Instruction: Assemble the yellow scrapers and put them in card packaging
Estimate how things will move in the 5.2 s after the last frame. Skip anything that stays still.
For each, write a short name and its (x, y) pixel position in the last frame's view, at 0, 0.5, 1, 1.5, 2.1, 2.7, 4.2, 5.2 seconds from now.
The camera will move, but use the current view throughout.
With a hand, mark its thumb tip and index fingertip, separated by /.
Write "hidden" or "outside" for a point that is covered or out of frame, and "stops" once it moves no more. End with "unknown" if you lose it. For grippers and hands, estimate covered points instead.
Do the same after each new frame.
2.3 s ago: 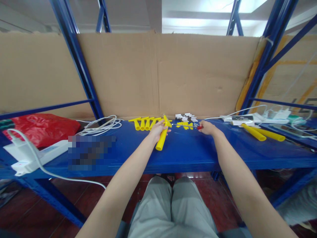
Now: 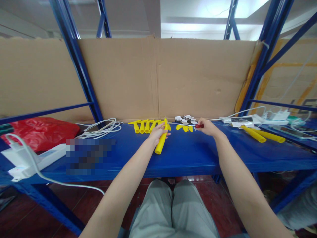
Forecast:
right hand: (197, 128)/(198, 125) (197, 128)/(199, 126) (197, 128)/(198, 125) (197, 128)/(199, 126) (197, 129)/(199, 126) (195, 130)/(197, 129) (199, 113)/(204, 116) (205, 112)/(207, 120)

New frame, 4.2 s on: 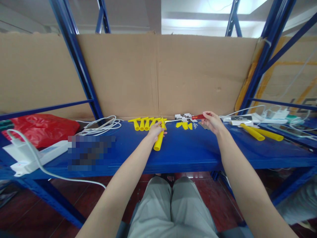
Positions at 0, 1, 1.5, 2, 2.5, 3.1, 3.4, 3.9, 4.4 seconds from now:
right hand: (200, 111)/(204, 114) (205, 110)/(207, 118) (205, 106)/(206, 115) (209, 104)/(205, 113) (208, 108)/(206, 113) (204, 110)/(207, 117) (205, 112)/(206, 116) (208, 107)/(206, 115) (207, 106)/(206, 114)

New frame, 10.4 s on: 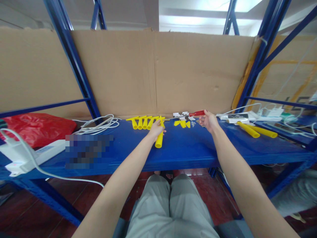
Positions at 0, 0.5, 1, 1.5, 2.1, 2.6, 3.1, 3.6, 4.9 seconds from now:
red-handled screwdriver: (190, 115) (190, 115) (191, 116) (189, 114) (190, 117) (191, 118) (190, 117) (191, 117) (193, 128)
right hand: (202, 106)/(201, 113) (202, 107)/(203, 115) (200, 108)/(201, 113) (199, 108)/(201, 111) (198, 110)/(200, 115) (198, 114)/(199, 117) (200, 111)/(199, 115) (202, 112)/(201, 115) (197, 120)/(203, 127)

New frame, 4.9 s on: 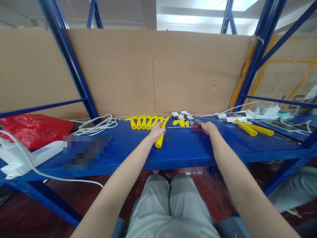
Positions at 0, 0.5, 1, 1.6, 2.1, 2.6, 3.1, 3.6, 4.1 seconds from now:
red-handled screwdriver: (192, 128) (194, 129) (194, 128) (199, 127) (199, 127) (202, 127) stops
left hand: (165, 131)/(164, 120) (168, 133)/(166, 124) (168, 132)/(166, 125) (167, 132)/(167, 125) (172, 132)/(170, 125) (166, 128)/(165, 121) stops
right hand: (196, 119)/(201, 126) (202, 124)/(204, 129) (189, 128)/(188, 130) (200, 128)/(200, 127) (200, 127)/(199, 125) (192, 120)/(189, 118) (180, 115)/(180, 112) stops

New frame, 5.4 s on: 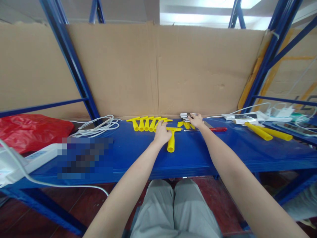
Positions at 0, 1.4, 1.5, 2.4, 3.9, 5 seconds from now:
yellow T-shaped scraper: (171, 139) (171, 139) (171, 139) (171, 139) (155, 123) (152, 121)
black and white card sleeve: (191, 116) (173, 116) (171, 115) (177, 110) (180, 110) (168, 119)
left hand: (168, 130)/(169, 123) (163, 117)/(162, 119) (163, 120)/(162, 120) (167, 126)/(165, 126) (154, 117)/(156, 118) (159, 118)/(158, 117)
right hand: (188, 116)/(190, 113) (176, 118)/(173, 115) (177, 118)/(174, 117) (183, 112)/(185, 116) (189, 107)/(190, 115) (176, 115)/(180, 121)

